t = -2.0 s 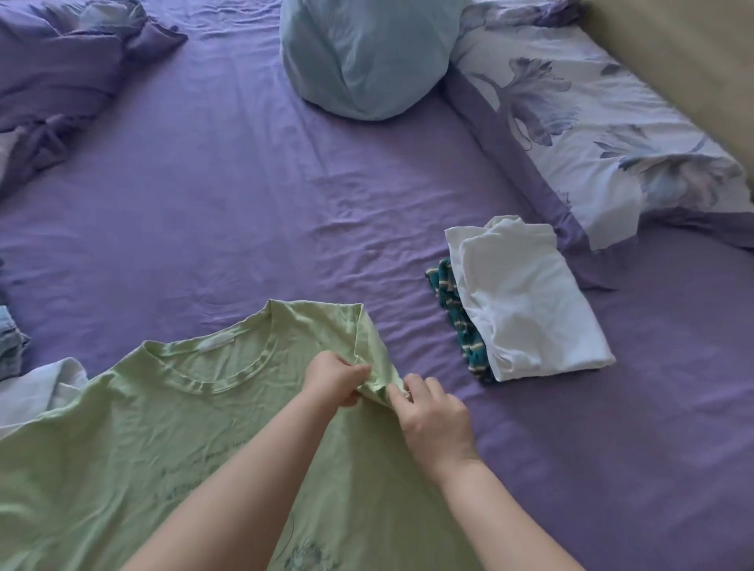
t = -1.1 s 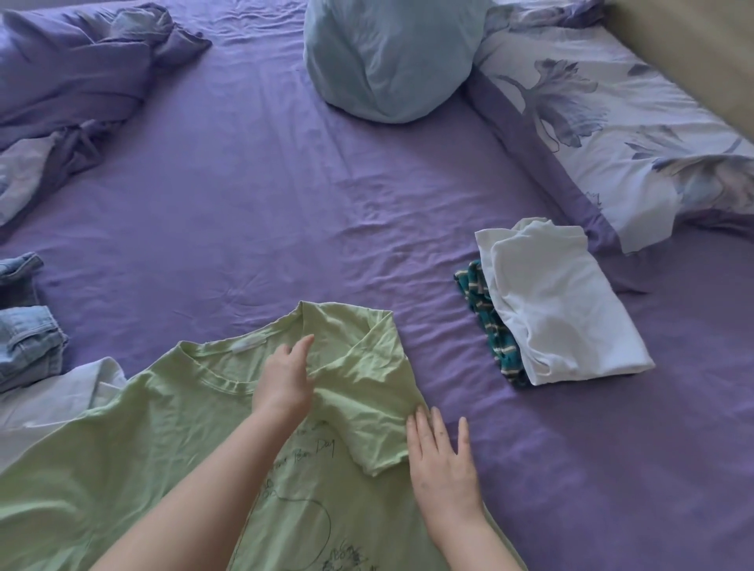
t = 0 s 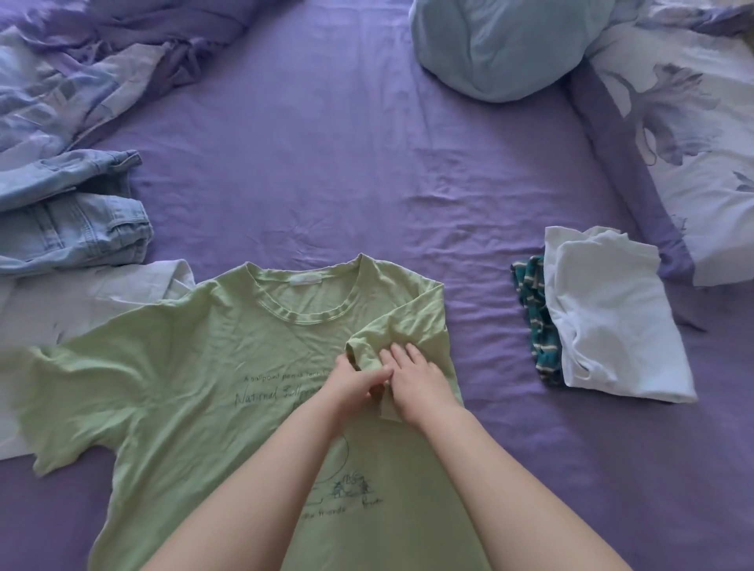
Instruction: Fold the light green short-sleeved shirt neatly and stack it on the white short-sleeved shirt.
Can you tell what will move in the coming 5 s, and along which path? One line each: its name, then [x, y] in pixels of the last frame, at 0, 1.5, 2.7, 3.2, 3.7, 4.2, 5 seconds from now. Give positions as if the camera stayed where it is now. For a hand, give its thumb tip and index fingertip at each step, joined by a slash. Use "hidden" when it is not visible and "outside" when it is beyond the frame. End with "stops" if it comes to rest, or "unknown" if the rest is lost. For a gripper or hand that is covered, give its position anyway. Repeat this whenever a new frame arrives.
light green short-sleeved shirt: [309, 453] [263, 430] [292, 447] [309, 448] [315, 451] [305, 461] [325, 463]
left hand: [392, 371]/[371, 360] [22, 362]/[30, 350] [145, 355]/[177, 323] [191, 404]/[190, 328] [183, 449]/[195, 364] [151, 436]/[176, 378] [211, 464]/[221, 402]
right hand: [397, 375]/[383, 341] [57, 359]/[41, 335] [216, 319]/[206, 297] [221, 393]/[215, 376] [222, 371]/[252, 327] [210, 373]/[229, 336] [258, 474]/[251, 429]

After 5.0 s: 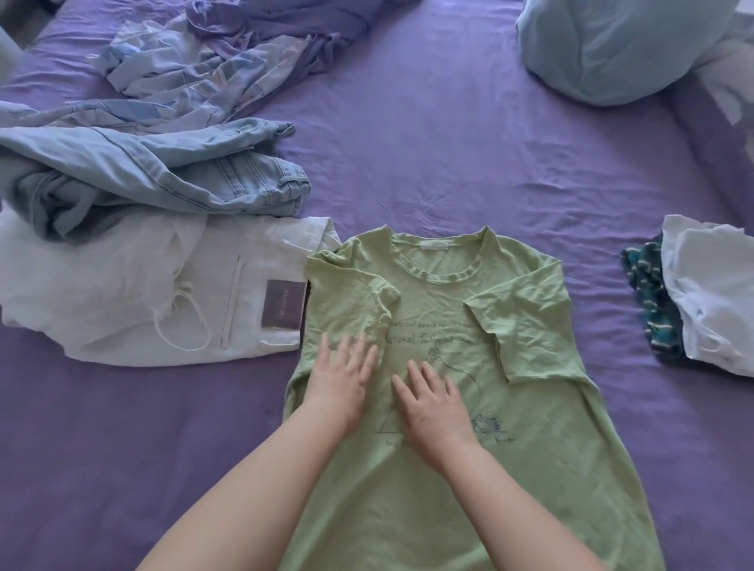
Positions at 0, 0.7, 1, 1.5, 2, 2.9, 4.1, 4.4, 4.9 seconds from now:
light green short-sleeved shirt: [454, 406] [441, 427] [441, 427] [443, 433] [440, 429] [440, 420] [442, 393] [430, 371] [429, 347]
left hand: [365, 389]/[372, 338] outside/[442, 537] outside outside outside [428, 562]/[436, 519] [404, 376]/[373, 373] [397, 299]/[368, 302] [384, 232]/[365, 238]
right hand: [405, 403]/[394, 366] outside/[481, 548] outside outside outside outside/[465, 522] [534, 390]/[529, 382] [562, 335]/[547, 321] [529, 247]/[527, 250]

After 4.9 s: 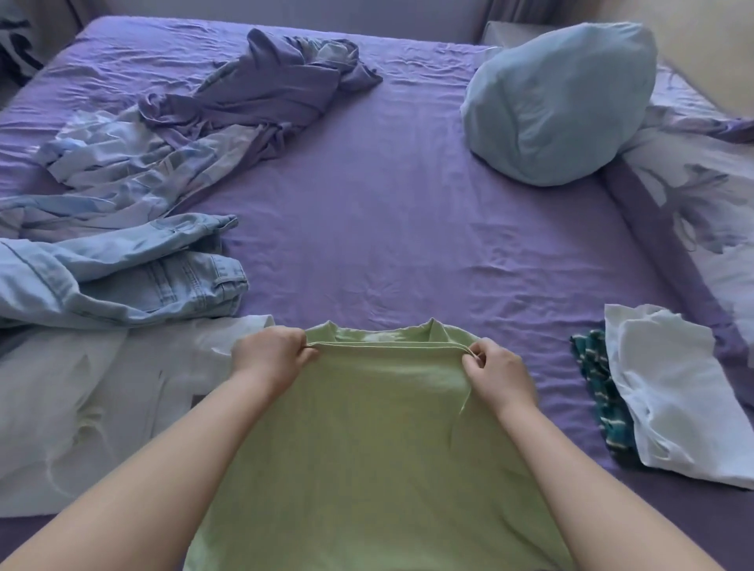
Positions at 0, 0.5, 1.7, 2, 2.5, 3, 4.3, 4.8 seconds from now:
light green short-sleeved shirt: [377, 453] [380, 418] [404, 410] [382, 428] [387, 431] [360, 426] [369, 445] [380, 441]
left hand: [318, 340]/[300, 345] [353, 369]/[362, 359] [484, 388]/[473, 364] [434, 393]/[441, 363] [252, 375]/[262, 328] [232, 347]/[240, 336] [468, 473]/[467, 433] [549, 496]/[558, 462]
right hand: [468, 352]/[468, 353] [434, 334]/[439, 329] [496, 388]/[493, 358] [466, 386]/[450, 358] [322, 376]/[314, 362] [290, 347]/[281, 338] [473, 436]/[448, 402] [487, 369]/[459, 346]

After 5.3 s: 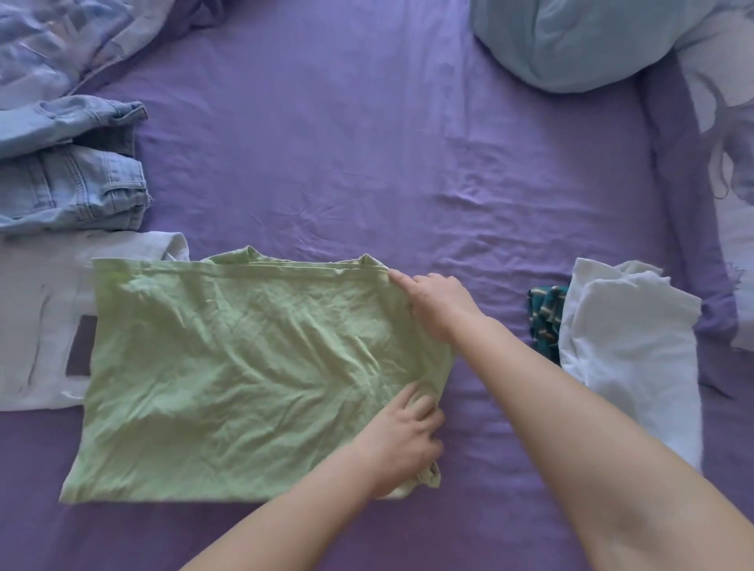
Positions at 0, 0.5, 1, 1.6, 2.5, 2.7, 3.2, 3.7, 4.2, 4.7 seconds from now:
light green short-sleeved shirt: [265, 379] [223, 380] [224, 376] [167, 393] [161, 381] [183, 375] [181, 367] [186, 410] [217, 493] [185, 562]
left hand: [411, 460]/[407, 460] [239, 441]/[253, 429] [264, 457]/[235, 404] [137, 458]/[107, 463] [119, 437]/[94, 437] [118, 441]/[93, 443] [98, 436]/[80, 417] [120, 499]/[85, 434] outside outside
right hand: [417, 296]/[386, 261] [273, 298]/[269, 276] [272, 323]/[243, 318] [170, 259]/[166, 269] [146, 330]/[90, 296] [207, 370]/[176, 335] [209, 552]/[215, 452] [297, 513]/[267, 492] outside outside

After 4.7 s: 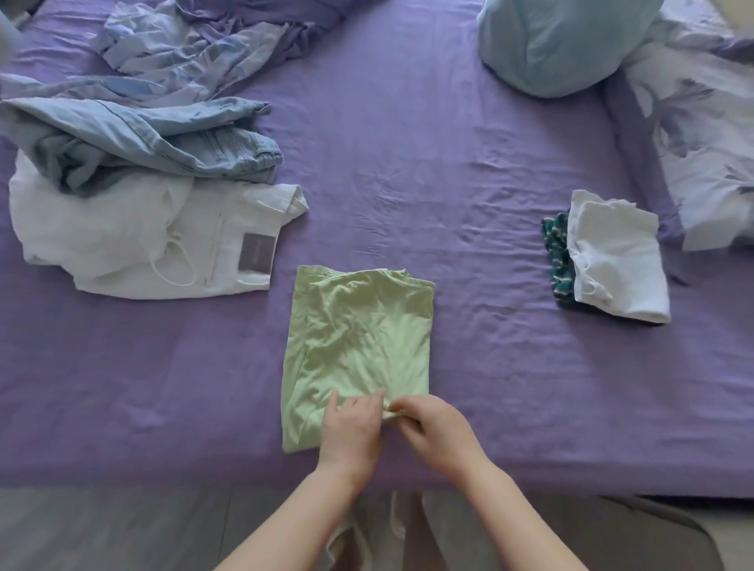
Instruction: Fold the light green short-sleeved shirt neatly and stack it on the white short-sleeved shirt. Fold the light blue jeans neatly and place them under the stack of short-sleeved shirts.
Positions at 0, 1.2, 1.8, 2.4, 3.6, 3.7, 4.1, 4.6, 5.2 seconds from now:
light green short-sleeved shirt: [357, 351] [377, 317] [367, 315] [373, 312] [685, 213] [684, 217] [653, 220] [640, 230] [631, 230]
left hand: [381, 432]/[380, 391] [319, 295]/[324, 281] [365, 331]/[358, 316] [345, 310]/[328, 287] [666, 189]/[687, 186] [656, 201]/[687, 194] [620, 234]/[630, 216] [613, 243]/[611, 224] [455, 250]/[437, 246]
right hand: [400, 413]/[386, 403] [424, 293]/[427, 287] [381, 324]/[390, 307] [415, 320]/[414, 292] [659, 261]/[677, 253] [647, 264]/[668, 253] [631, 275]/[633, 257] [598, 270]/[613, 251] [493, 256]/[501, 232]

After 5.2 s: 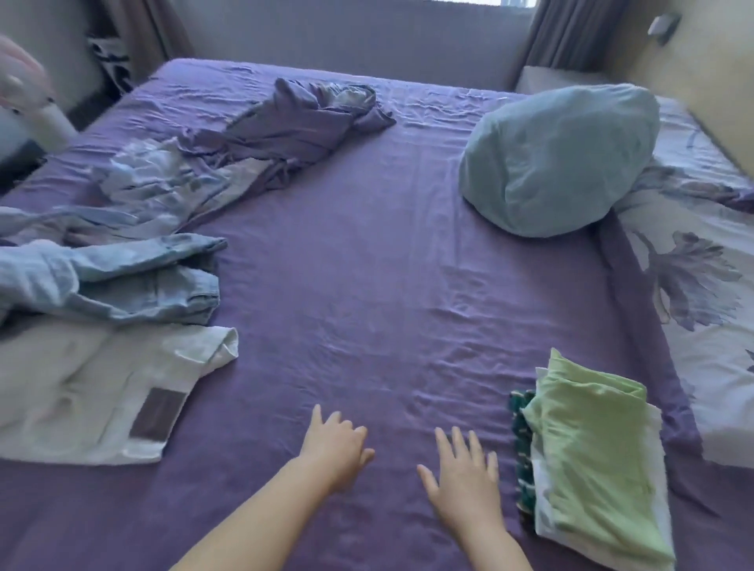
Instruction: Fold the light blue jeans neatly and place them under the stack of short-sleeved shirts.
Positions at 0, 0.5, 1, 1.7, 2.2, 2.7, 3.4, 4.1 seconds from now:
light blue jeans: [108, 283] [108, 283] [90, 288] [38, 252] outside outside hidden hidden
left hand: [371, 445]/[359, 427] [124, 416]/[127, 396] [99, 300]/[128, 283] outside outside unknown
right hand: [416, 461]/[437, 420] [173, 416]/[201, 376] [133, 352]/[150, 317] [100, 220]/[78, 158] outside unknown

